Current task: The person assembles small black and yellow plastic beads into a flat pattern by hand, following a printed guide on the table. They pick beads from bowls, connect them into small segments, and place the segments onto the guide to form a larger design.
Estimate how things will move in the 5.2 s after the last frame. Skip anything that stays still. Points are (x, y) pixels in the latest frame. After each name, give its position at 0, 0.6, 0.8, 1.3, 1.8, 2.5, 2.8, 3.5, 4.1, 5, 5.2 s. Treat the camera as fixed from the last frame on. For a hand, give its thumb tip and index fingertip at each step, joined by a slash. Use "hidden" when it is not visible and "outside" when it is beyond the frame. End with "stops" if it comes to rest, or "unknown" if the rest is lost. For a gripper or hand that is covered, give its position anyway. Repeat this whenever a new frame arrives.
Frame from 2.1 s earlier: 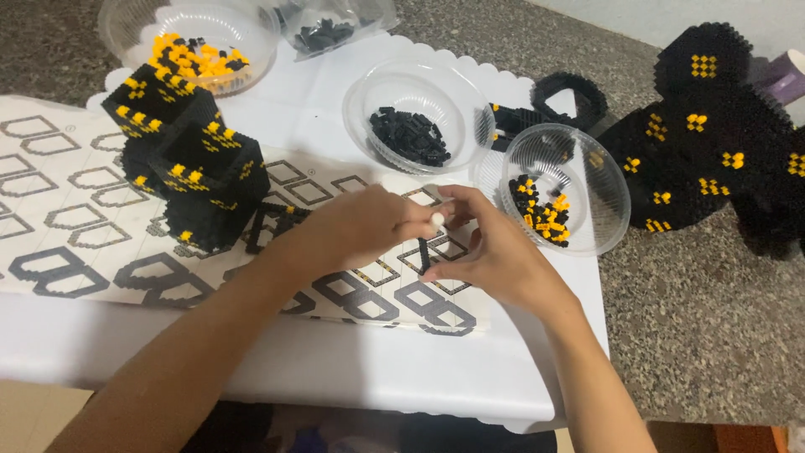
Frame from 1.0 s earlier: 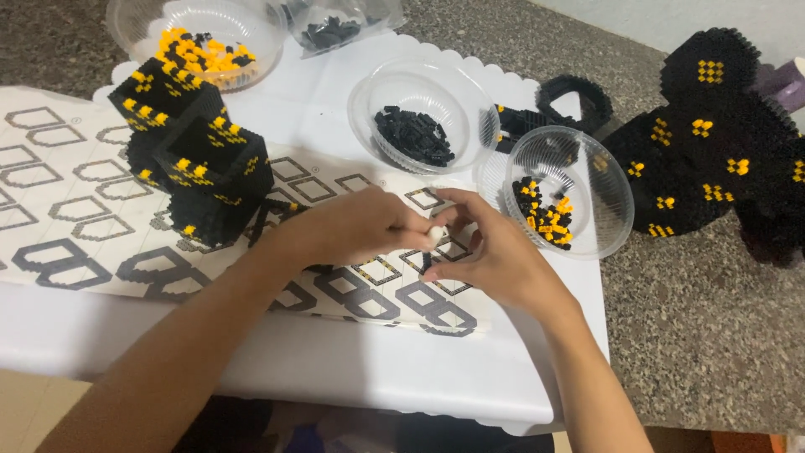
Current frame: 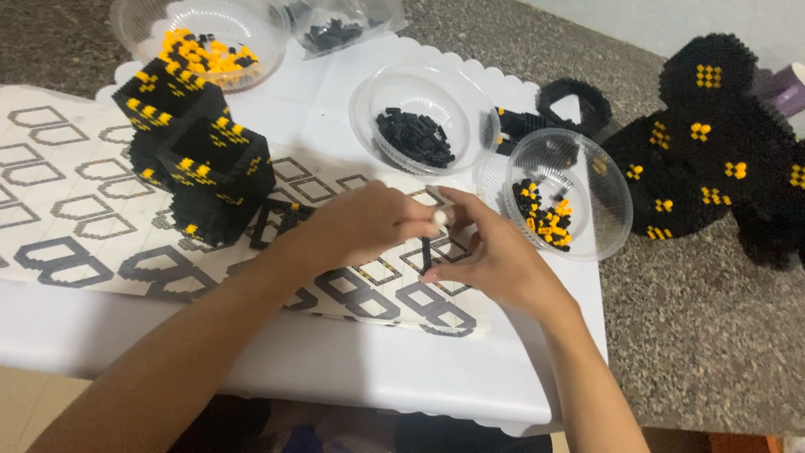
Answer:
small white plastic hammer: (439, 219) (423, 229) (421, 232) stops
thin black bead segment: (426, 252) (437, 238) (435, 236) (435, 237) (437, 236) (441, 235) (440, 236) (443, 234) stops
left hand: (418, 231)/(429, 222) (417, 241)/(420, 213) (419, 227)/(420, 218) (423, 225)/(425, 218) (439, 228)/(440, 233) (435, 217)/(441, 234) (438, 233)/(440, 231) (440, 227)/(441, 222) (439, 214)/(441, 207) stops
right hand: (427, 282)/(441, 197) (454, 244)/(454, 184) (447, 251)/(444, 194) (437, 260)/(438, 206) (451, 235)/(461, 186) (460, 223)/(467, 182) (463, 222)/(470, 182) (475, 216)/(484, 173) (555, 207)/(557, 180) (542, 216)/(537, 198) (549, 199)/(546, 186)

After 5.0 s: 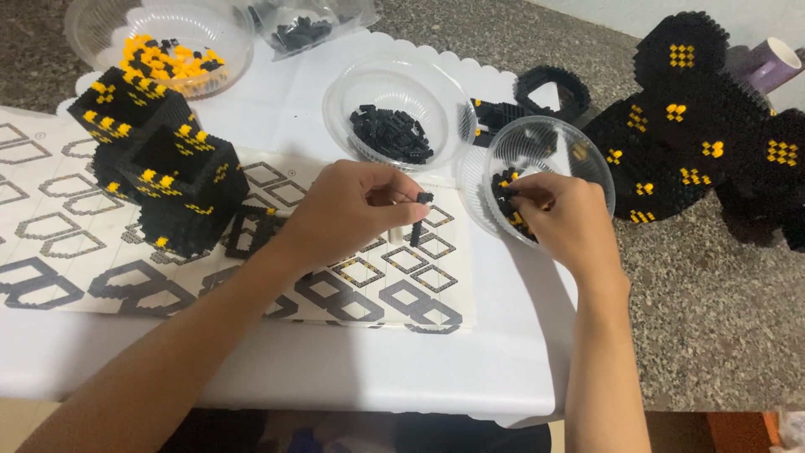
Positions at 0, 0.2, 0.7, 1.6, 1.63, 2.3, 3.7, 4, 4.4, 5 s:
tiny black bead: hidden hidden (477, 180) (437, 194) stops
left hand: (415, 211)/(416, 208) (412, 208)/(414, 205) (416, 209)/(426, 192) (414, 206)/(424, 188) (415, 206)/(424, 189) (414, 204)/(425, 188) (417, 201)/(434, 189) (416, 202)/(429, 191) (418, 202)/(434, 186) (414, 206)/(424, 192)
right hand: (519, 204)/(513, 186) (524, 186)/(520, 173) (473, 191)/(478, 174) (441, 210)/(440, 193) (443, 207)/(442, 192) (446, 206)/(448, 182) stops

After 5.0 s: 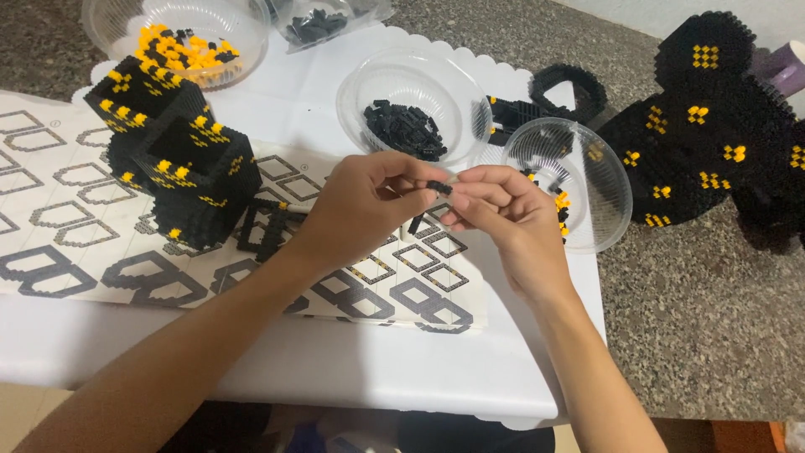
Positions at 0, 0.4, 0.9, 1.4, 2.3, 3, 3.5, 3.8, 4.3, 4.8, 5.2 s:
small white plastic hammer: (405, 223) (405, 221) (405, 219) (404, 193) (421, 174) (416, 195) (411, 207) (430, 192) (419, 222) (428, 231) (413, 201)
thin black bead segment: (418, 218) (419, 220) (415, 238) (452, 208) (419, 238) (410, 239) (410, 235) (407, 234) (410, 244) (407, 246) (407, 237)
left hand: (428, 201)/(438, 187) (429, 203)/(437, 188) (380, 212)/(377, 192) (375, 191)/(374, 182) (409, 171)/(400, 186) (408, 193)/(395, 196) (395, 207)/(390, 220) (414, 198)/(407, 207) (399, 219)/(398, 227) (409, 226)/(404, 237) (394, 203)/(391, 215)
right hand: (458, 202)/(462, 179) (460, 206)/(458, 178) (442, 225)/(430, 209) (481, 193)/(478, 170) (433, 227)/(421, 214) (419, 241)/(422, 196) (404, 258)/(420, 194) (407, 254)/(418, 198) (404, 271)/(420, 188) stops

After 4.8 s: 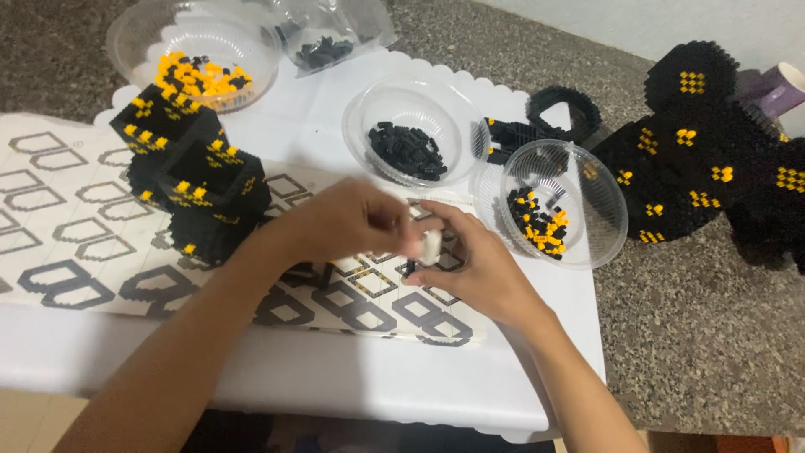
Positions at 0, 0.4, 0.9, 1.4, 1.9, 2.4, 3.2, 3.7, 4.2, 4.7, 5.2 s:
small white plastic hammer: (430, 247) (416, 218) (413, 189) (389, 232) (395, 231) (389, 237) hidden hidden hidden hidden hidden
thin black bead segment: (410, 260) (410, 252) (413, 248) (426, 231) (424, 234) (412, 232) (420, 240) (419, 229) (424, 237) (395, 208) (385, 228)
left hand: (412, 242)/(407, 252) (397, 219)/(394, 231) (402, 190)/(396, 198) (407, 214)/(413, 205) (412, 215)/(418, 210) (425, 218)/(421, 203) (434, 230)/(433, 207) (428, 214)/(431, 202) (431, 219)/(433, 207) (404, 181)/(414, 159) (399, 203)/(401, 180)
right hand: (406, 285)/(420, 205) (407, 282)/(422, 205) (410, 280)/(421, 206) (421, 264)/(446, 187) (421, 266)/(441, 192) (419, 262)/(440, 188) (452, 222)/(456, 193) (461, 217)/(464, 189) (462, 215)/(466, 191) (500, 188)/(508, 168) (573, 157)/(590, 144)

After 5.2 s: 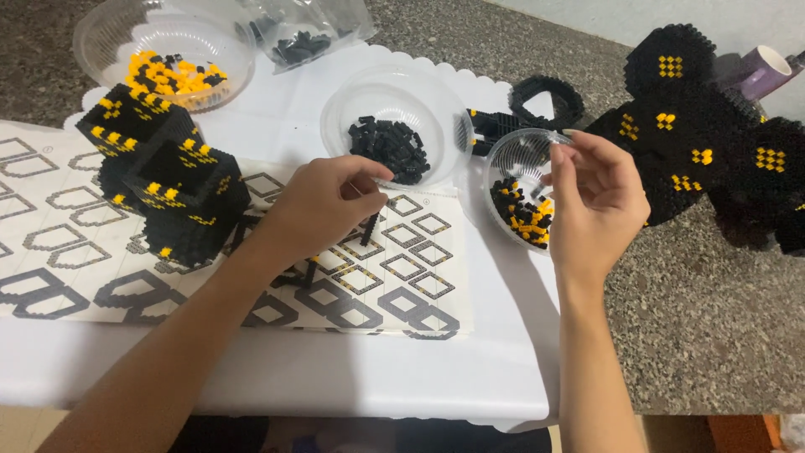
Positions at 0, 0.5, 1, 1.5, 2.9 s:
thin black bead segment: (370, 225) (372, 223) (371, 238) (370, 246) (370, 255)
clear bowl of black beads: (395, 127) (395, 127) (407, 128) (419, 138) (408, 136)
left hand: (383, 200)/(384, 176) (383, 197)/(386, 174) (383, 218)/(386, 195) (385, 227)/(385, 209) (383, 225)/(392, 212)
right hand: (556, 147)/(572, 132) (563, 154)/(572, 140) (528, 164)/(533, 151) (487, 173)/(492, 153) (429, 166)/(426, 155)

